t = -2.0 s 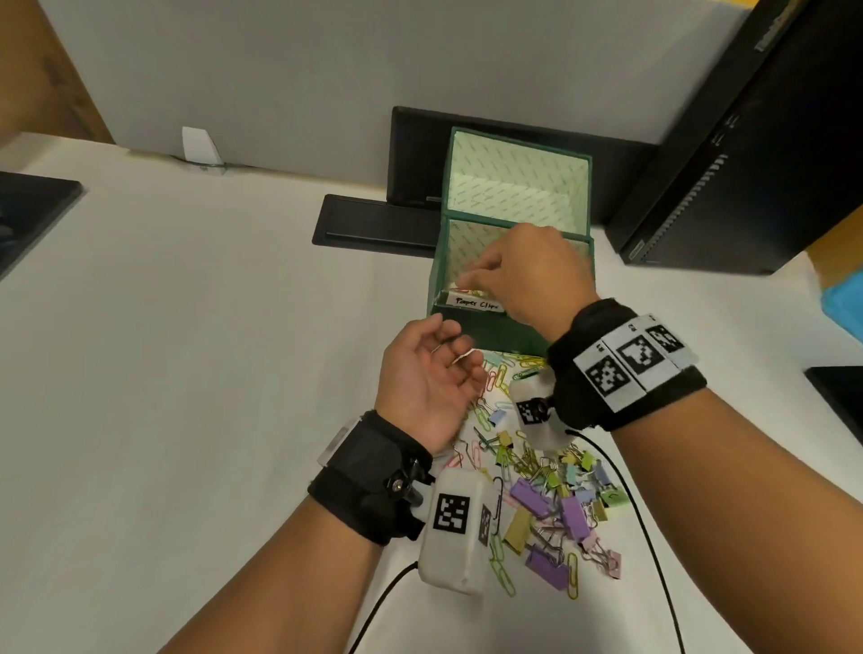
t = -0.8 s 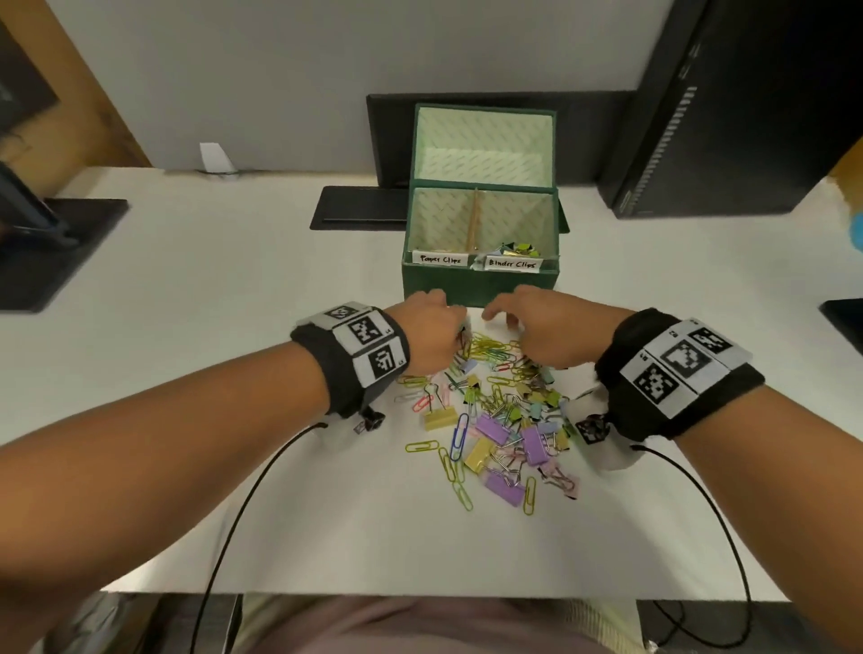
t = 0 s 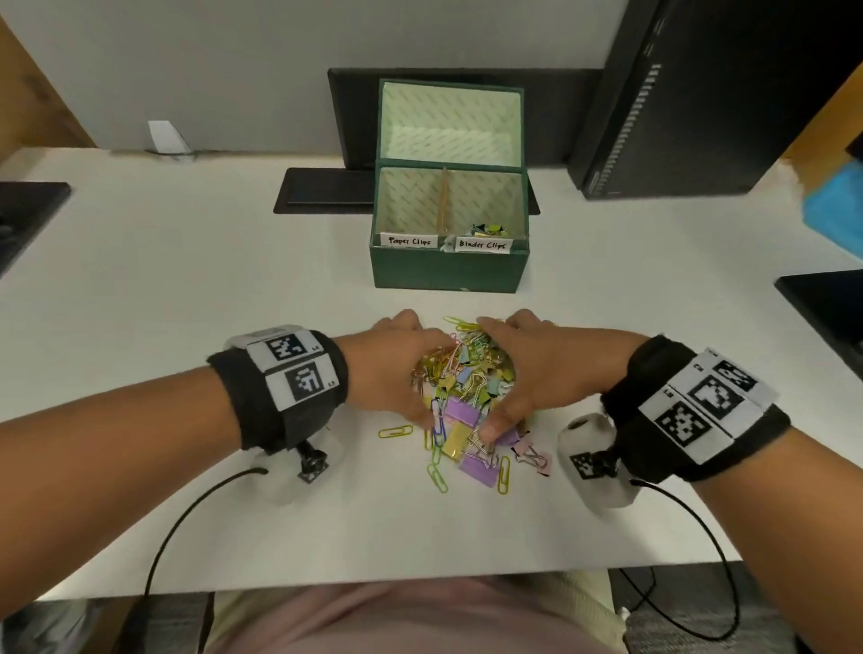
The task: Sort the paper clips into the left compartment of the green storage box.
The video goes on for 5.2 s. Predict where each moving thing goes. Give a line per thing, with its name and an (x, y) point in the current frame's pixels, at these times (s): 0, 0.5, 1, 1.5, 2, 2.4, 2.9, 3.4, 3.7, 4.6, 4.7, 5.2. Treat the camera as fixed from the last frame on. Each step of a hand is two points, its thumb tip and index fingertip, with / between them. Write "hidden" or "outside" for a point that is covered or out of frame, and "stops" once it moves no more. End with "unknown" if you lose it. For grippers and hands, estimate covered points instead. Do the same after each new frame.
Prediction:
bunch of mixed colorful clips: (468, 391) (462, 393) (451, 384) (452, 379) (452, 377) (438, 362) (447, 355) (439, 347) (435, 335) (462, 288) (455, 278) (409, 277)
left hand: (440, 431)/(457, 341) (394, 451)/(427, 343) (436, 358)/(413, 323) (411, 464)/(434, 351) (422, 455)/(434, 353) (430, 394)/(432, 339) (406, 446)/(416, 320) (445, 383)/(444, 349) (432, 369)/(454, 346) (430, 260)/(469, 282) (442, 259)/(500, 275) (428, 271)/(444, 263)
right hand: (481, 441)/(474, 326) (530, 491)/(486, 340) (489, 513)/(449, 354) (506, 485)/(464, 331) (472, 454)/(457, 306) (447, 441)/(433, 333) (463, 418)/(473, 297) (428, 416)/(428, 333) (427, 382)/(427, 326) (436, 287)/(448, 269) (438, 277)/(447, 257) (407, 302)/(411, 277)

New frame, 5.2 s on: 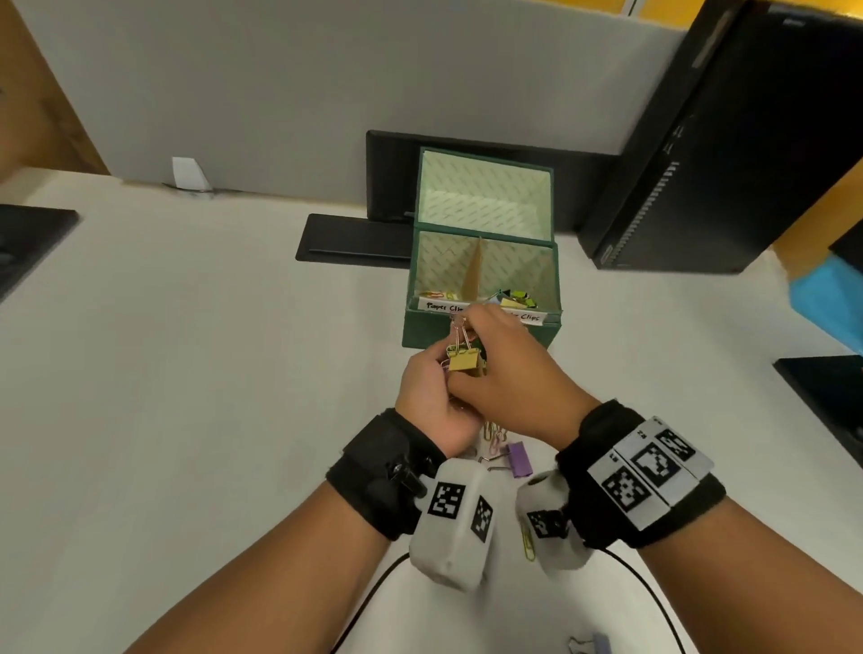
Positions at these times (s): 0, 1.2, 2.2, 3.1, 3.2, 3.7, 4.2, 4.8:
bunch of mixed colorful clips: (464, 356) (476, 384) (457, 383) (444, 377) stops
purple binder clip: hidden (503, 387) (482, 385) (463, 372) (470, 371) (492, 324) (541, 278) hidden
large yellow binder clip: hidden (459, 381) (440, 380) (429, 373) (432, 375) (434, 373) stops
small yellow binder clip: hidden (476, 356) (457, 353) (442, 346) (445, 348) (444, 350) (442, 351) hidden
lime green binder clip: hidden (478, 414) (461, 417) (452, 411) stops
left hand: (467, 340)/(489, 337) (461, 357)/(504, 360) (445, 353)/(480, 347) (436, 347)/(471, 338) (439, 346)/(475, 338) (435, 346)/(475, 336) (432, 346)/(472, 338) (436, 348)/(463, 341)
right hand: (448, 373)/(454, 348) (557, 614)/(559, 573) (525, 388)/(506, 386) (474, 368)/(468, 337) (464, 401)/(451, 361) (487, 331)/(474, 312) (542, 260)/(553, 263) (432, 382)/(412, 359)

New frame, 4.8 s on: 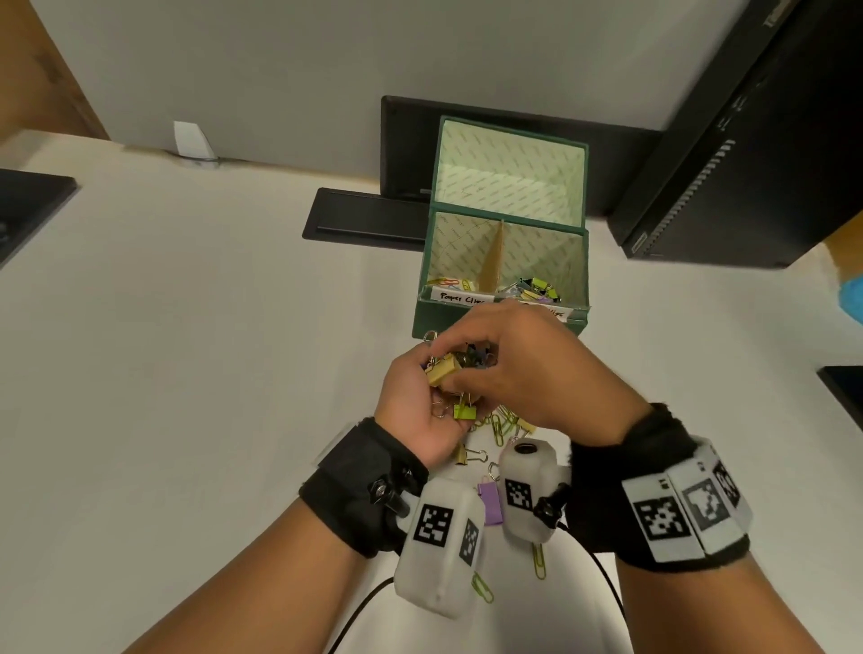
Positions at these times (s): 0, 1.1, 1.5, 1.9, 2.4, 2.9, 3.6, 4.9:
large yellow binder clip: (442, 368) (542, 279) stops
small yellow binder clip: hidden (452, 338) (475, 322) (500, 303) hidden hidden hidden hidden
left hand: (449, 342)/(479, 338) (446, 331)/(489, 331) (458, 335)/(495, 333) (451, 331)/(492, 333) (448, 331)/(489, 329) (454, 337)/(505, 336) (453, 335)/(501, 332) (443, 328)/(485, 325)
right hand: (443, 383)/(422, 357) (485, 326)/(482, 322) (457, 347)/(456, 349) (506, 296)/(495, 300) (528, 286)/(525, 283) (479, 348)/(472, 345) (476, 340)/(476, 336) (507, 316)/(506, 326)

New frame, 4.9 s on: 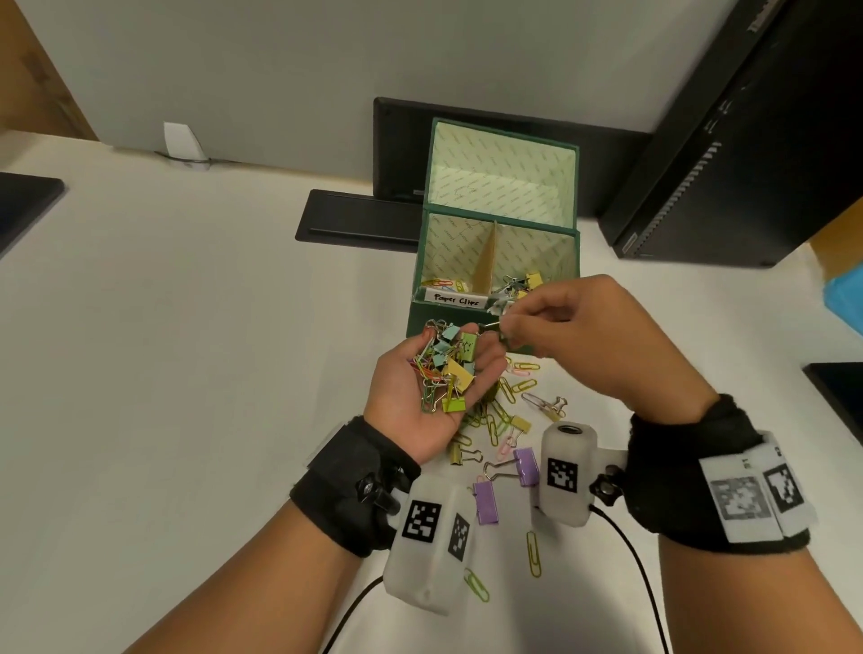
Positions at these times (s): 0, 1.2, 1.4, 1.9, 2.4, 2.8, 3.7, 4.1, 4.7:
bunch of mixed colorful clips: (446, 368) (450, 373) (449, 375) (453, 379) (460, 385) (453, 380) (428, 368) (427, 369) (426, 358)
large yellow binder clip: (458, 375) (465, 382) (465, 380) (467, 383) (479, 391) (467, 382) (442, 360) (438, 361) (441, 320)
small mint binder clip: hidden hidden hidden hidden (465, 339) (543, 238) hidden hidden hidden
lime green binder clip: (454, 403) (457, 409) (457, 408) (459, 410) (469, 419) (461, 411) (446, 398) (447, 395) (441, 387)
small teal binder clip: hidden (445, 332) (449, 330) (354, 377) stops
left hand: (438, 329)/(479, 326) (444, 331)/(479, 331) (443, 330)/(484, 332) (448, 333)/(488, 336) (465, 332)/(504, 329) (446, 332)/(491, 333) (418, 324)/(460, 313) (417, 326)/(459, 316) (420, 320)/(457, 307)
right hand: (500, 317)/(500, 327) (473, 337)/(487, 336) (514, 275)/(525, 269) (481, 289)/(474, 282) (468, 342)/(456, 340) (534, 243)/(541, 227) (447, 359)/(456, 369) (444, 364)/(440, 358) (453, 318)/(458, 320)

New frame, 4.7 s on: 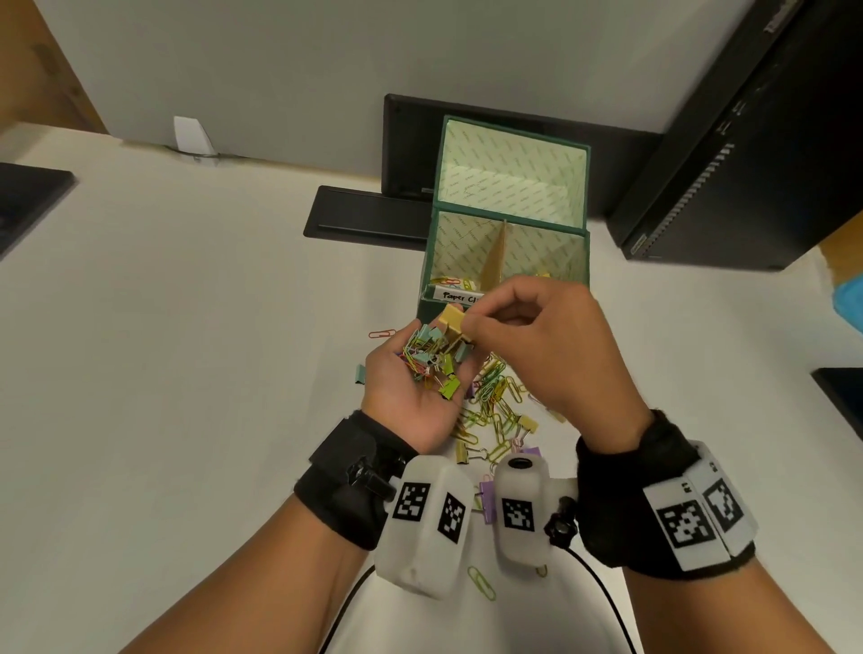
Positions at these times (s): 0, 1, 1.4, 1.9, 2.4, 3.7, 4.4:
bunch of mixed colorful clips: (434, 356) (442, 369) (445, 367) (447, 367) (448, 373) (440, 371) (439, 368)
large yellow binder clip: (452, 318) (543, 275) stops
left hand: (429, 318)/(466, 305) (443, 326)/(477, 320) (438, 324)/(483, 318) (441, 326)/(484, 317) (445, 328)/(483, 322) (436, 327)/(478, 319) (435, 325)/(483, 317)
right hand: (464, 317)/(468, 319) (442, 352)/(441, 327) (468, 316)/(464, 314) (539, 274)/(537, 253) (449, 337)/(446, 335) (470, 354)/(464, 348) (509, 283)/(511, 263)

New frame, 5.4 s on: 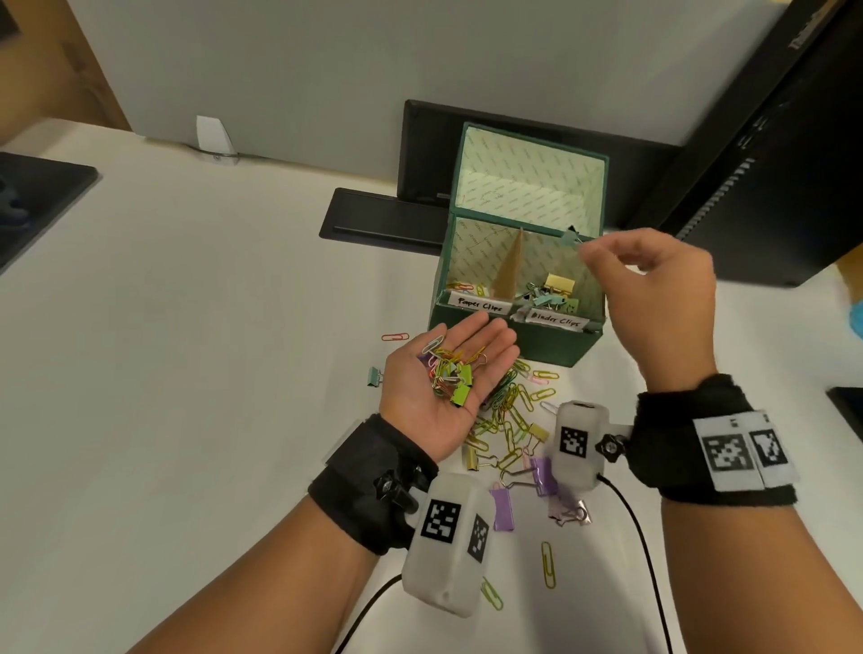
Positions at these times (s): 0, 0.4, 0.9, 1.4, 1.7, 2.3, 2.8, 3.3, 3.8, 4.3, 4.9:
bunch of mixed colorful clips: (450, 372) (442, 369) (430, 366) (443, 363) (442, 364) (446, 368) (447, 368) (447, 371) (446, 370) (447, 371) (435, 368)
lime green binder clip: (460, 394) (452, 389) (450, 387) (568, 243) hidden hidden hidden hidden hidden hidden hidden
small yellow binder clip: hidden hidden hidden hidden hidden hidden (459, 370) (463, 373) (495, 329) hidden hidden
left hand: (446, 328)/(494, 321) (437, 324)/(481, 315) (428, 328)/(471, 317) (433, 326)/(480, 320) (435, 328)/(481, 318) (439, 327)/(481, 316) (440, 326)/(490, 321) (440, 331)/(492, 322) (443, 327)/(489, 319) (438, 329)/(488, 321) (433, 326)/(480, 311)
right hand: (589, 242)/(584, 244) (484, 359)/(480, 351) (441, 397)/(439, 372) (567, 249)/(565, 245) (500, 298)/(498, 285) (473, 378)/(460, 355) (550, 292)/(552, 259) (467, 364)/(459, 352) (506, 311)/(506, 327) (492, 307)/(492, 293) (430, 364)/(448, 362)

